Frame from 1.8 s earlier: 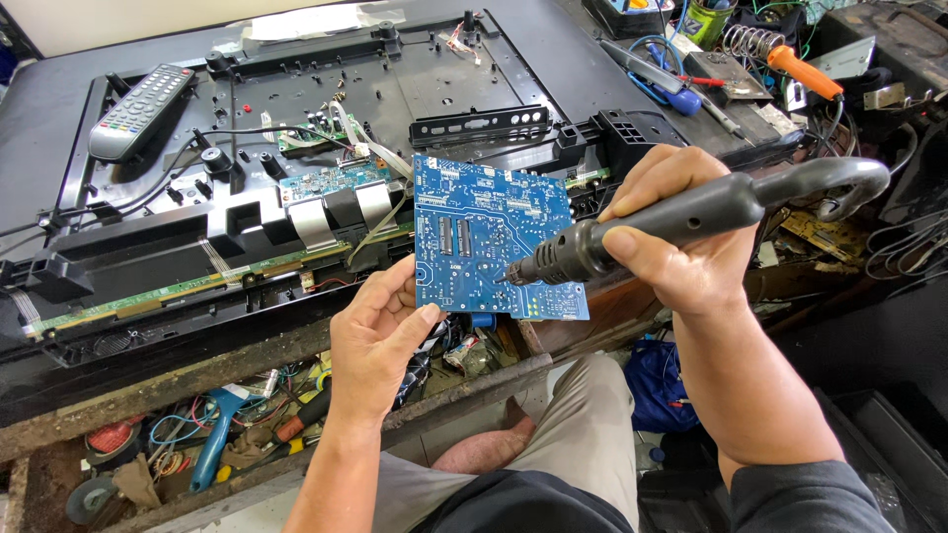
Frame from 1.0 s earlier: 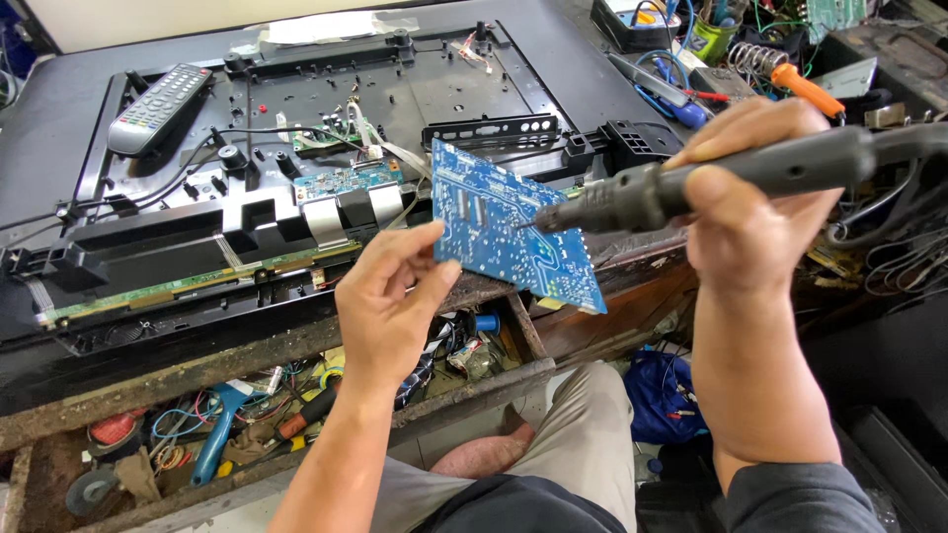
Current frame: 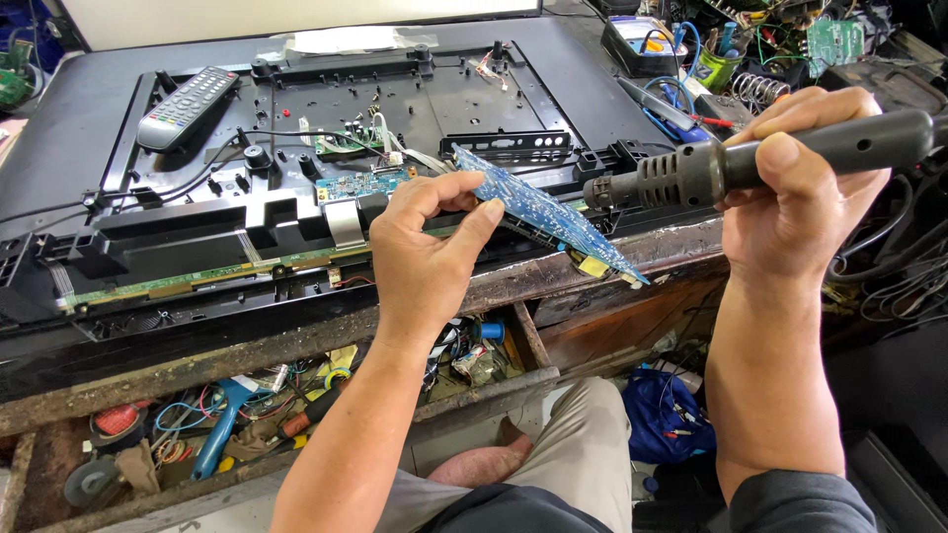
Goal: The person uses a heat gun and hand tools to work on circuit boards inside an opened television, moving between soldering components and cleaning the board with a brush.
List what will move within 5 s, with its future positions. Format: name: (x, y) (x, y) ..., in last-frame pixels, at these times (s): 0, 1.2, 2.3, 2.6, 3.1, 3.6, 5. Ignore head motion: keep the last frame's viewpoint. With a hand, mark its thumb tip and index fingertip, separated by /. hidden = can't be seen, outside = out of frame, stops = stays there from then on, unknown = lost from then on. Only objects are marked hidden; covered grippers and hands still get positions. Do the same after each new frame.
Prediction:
blue circuit board: (536, 212) (543, 218) (518, 250) (513, 256) (512, 258) (514, 255) (507, 251)
black heat gun: (755, 164) (786, 184) (777, 229) (692, 275) (645, 268) (678, 260) (701, 273)
left hand: (495, 211)/(484, 188) (489, 224)/(475, 201) (461, 307)/(445, 274) (453, 325)/(438, 294) (452, 331)/(440, 299) (453, 324)/(443, 297) (439, 303)/(425, 277)
right hand: (773, 154)/(780, 154) (799, 170)/(801, 170) (799, 225)/(803, 214) (671, 289)/(684, 262) (613, 276)/(628, 256) (658, 267)/(673, 241) (683, 283)/(696, 258)

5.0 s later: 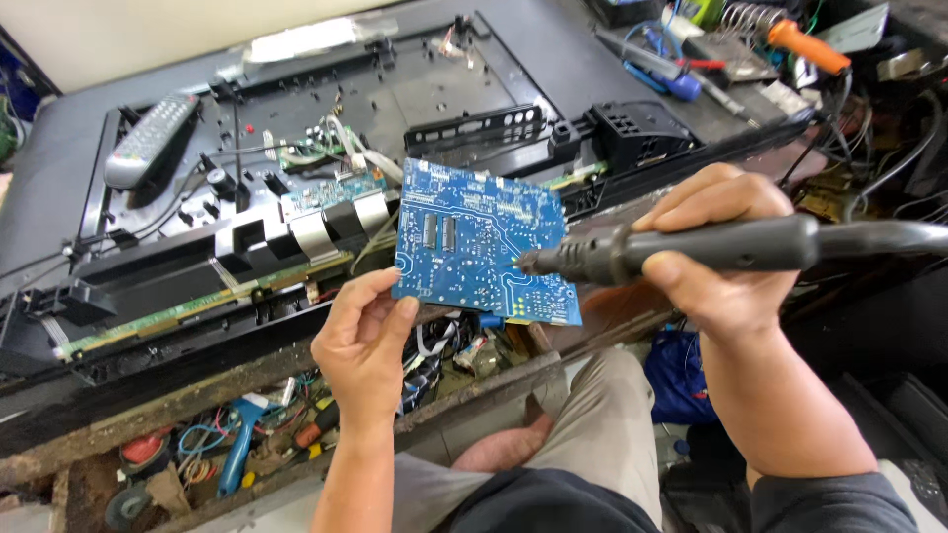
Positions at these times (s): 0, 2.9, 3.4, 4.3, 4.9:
wooden tool drawer: (308, 419) (308, 419) (308, 433) (313, 403) (411, 384)
left hand: (411, 308)/(393, 284) (404, 411)/(405, 414) (377, 478)/(360, 463) (406, 404)/(382, 399) (422, 352)/(420, 372)
right hand: (650, 264)/(664, 233) (619, 354)/(619, 355) (495, 426)/(479, 407) (493, 472)/(484, 438) (446, 442)/(434, 428)

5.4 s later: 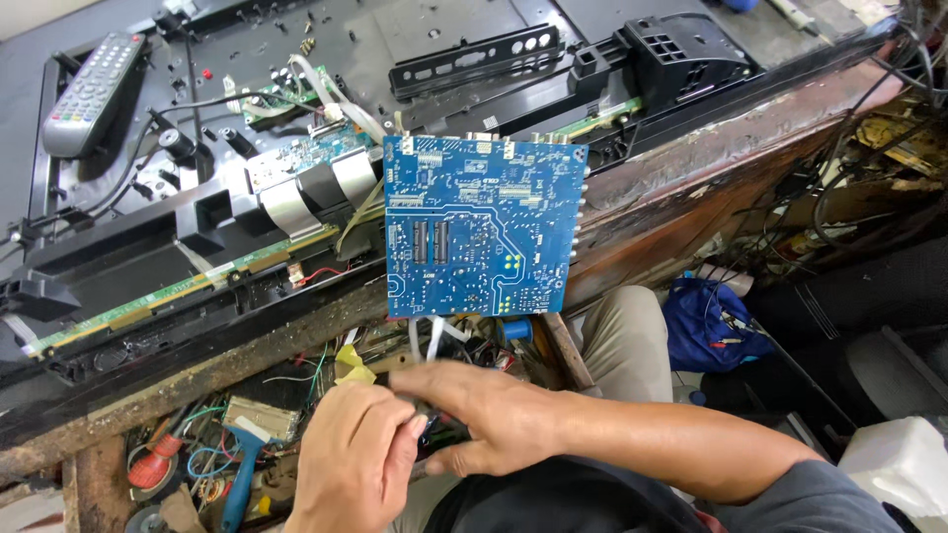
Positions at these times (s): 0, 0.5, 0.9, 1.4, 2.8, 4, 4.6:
blue circuit board: (480, 227) (480, 227) (487, 226) (515, 90) (495, 52) (499, 54) (510, 50)
small metal pliers: hidden (572, 346) (616, 247) outside hidden (549, 61) (557, 55)
left hand: (416, 427)/(411, 421) (402, 325)/(383, 309) (407, 323)/(399, 304) (433, 186)/(396, 162) (460, 103)/(429, 85) (466, 78)/(429, 69) (475, 82)/(440, 71)
right hand: (435, 477)/(400, 387) (562, 375)/(545, 340) (590, 289)/(590, 263) (676, 60)/(649, 53) (647, 35)/(652, 76) (675, 23)/(641, 57) outside/(658, 42)

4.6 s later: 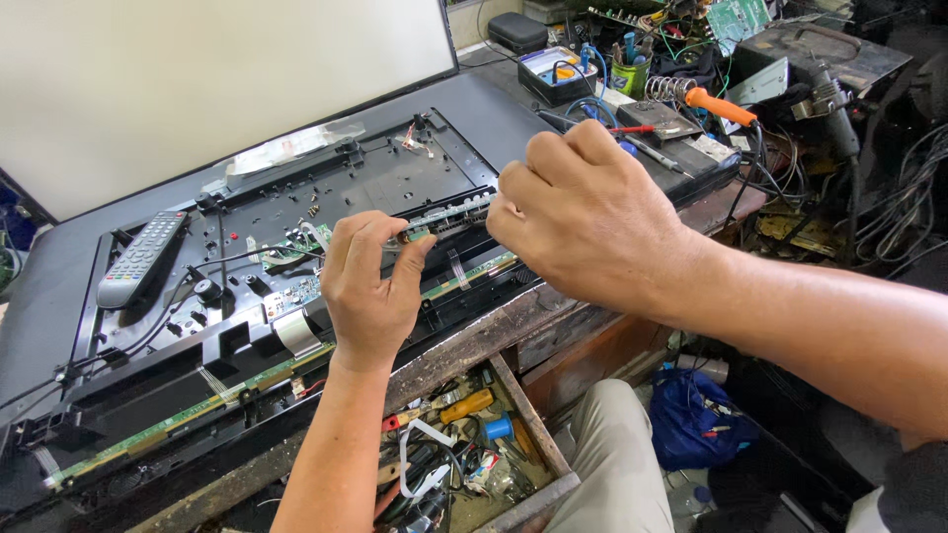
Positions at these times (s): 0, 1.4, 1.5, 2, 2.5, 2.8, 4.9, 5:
blue circuit board: (449, 216) (445, 219) (452, 219) (464, 239) (464, 271) (455, 275) (470, 280) (470, 282)
black heat gun: (837, 116) (837, 116) (837, 116) (837, 116) (837, 116) (837, 116) (734, 349) (659, 342)
small metal pliers: (468, 224) (469, 227) (479, 227) (523, 277) hidden hidden hidden hidden
left hand: (426, 238)/(402, 233) (414, 252)/(391, 249) (417, 252)/(394, 249) (428, 307)/(407, 300) (439, 366)/(420, 367) (454, 366)/(430, 359) (447, 391)/(428, 364) (451, 393)/(423, 358)
right hand: (532, 192)/(524, 213) (540, 210)/(527, 229) (539, 211)/(523, 224) (557, 287)/(553, 283) (461, 497)/(452, 460) (603, 439)/(582, 439) (781, 381)/(784, 309) (698, 376)/(709, 311)

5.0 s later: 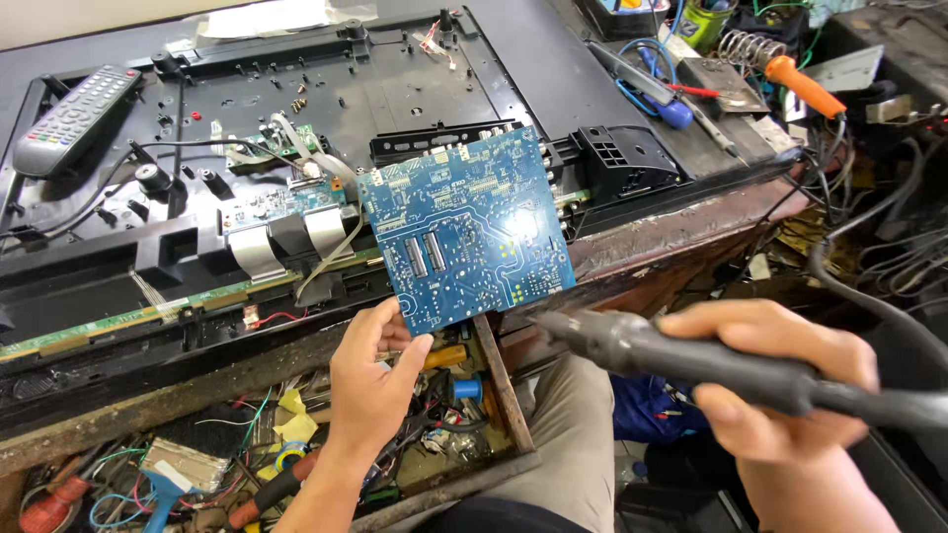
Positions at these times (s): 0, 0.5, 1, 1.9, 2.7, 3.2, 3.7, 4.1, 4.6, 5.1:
black heat gun: (681, 360) (568, 349) (552, 356) (542, 361) (552, 361) (549, 361) (551, 361) (550, 361) (546, 368) (538, 368)
left hand: (423, 348)/(398, 303) (424, 344)/(402, 303) (427, 347)/(404, 305) (431, 347)/(406, 307) (433, 349)/(421, 311) stops
right hand: (713, 407)/(749, 336) (613, 370)/(646, 322) (604, 374)/(636, 322) (598, 379)/(628, 327) (605, 379)/(640, 333) (605, 380)/(639, 331) (606, 381)/(640, 335) (609, 384)/(642, 334) (604, 388)/(640, 339) (596, 389)/(631, 338)

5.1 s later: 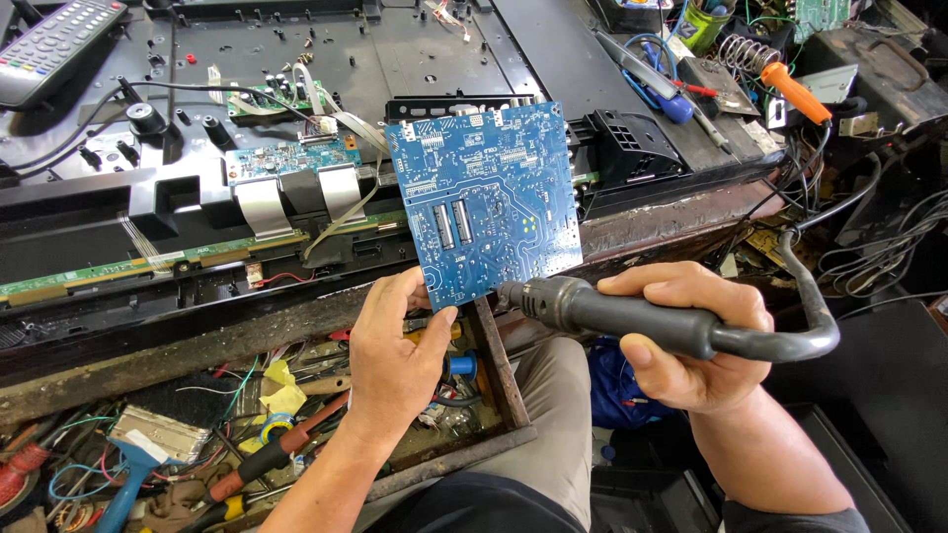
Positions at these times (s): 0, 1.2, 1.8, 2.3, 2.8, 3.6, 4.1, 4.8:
black heat gun: (610, 314) (608, 316) (608, 315) (633, 271) (613, 264) stops
right hand: (631, 349)/(669, 301) (629, 353)/(664, 299) (631, 351)/(667, 302) (659, 306)/(703, 255) (639, 293)/(678, 241) (630, 291)/(671, 241) stops

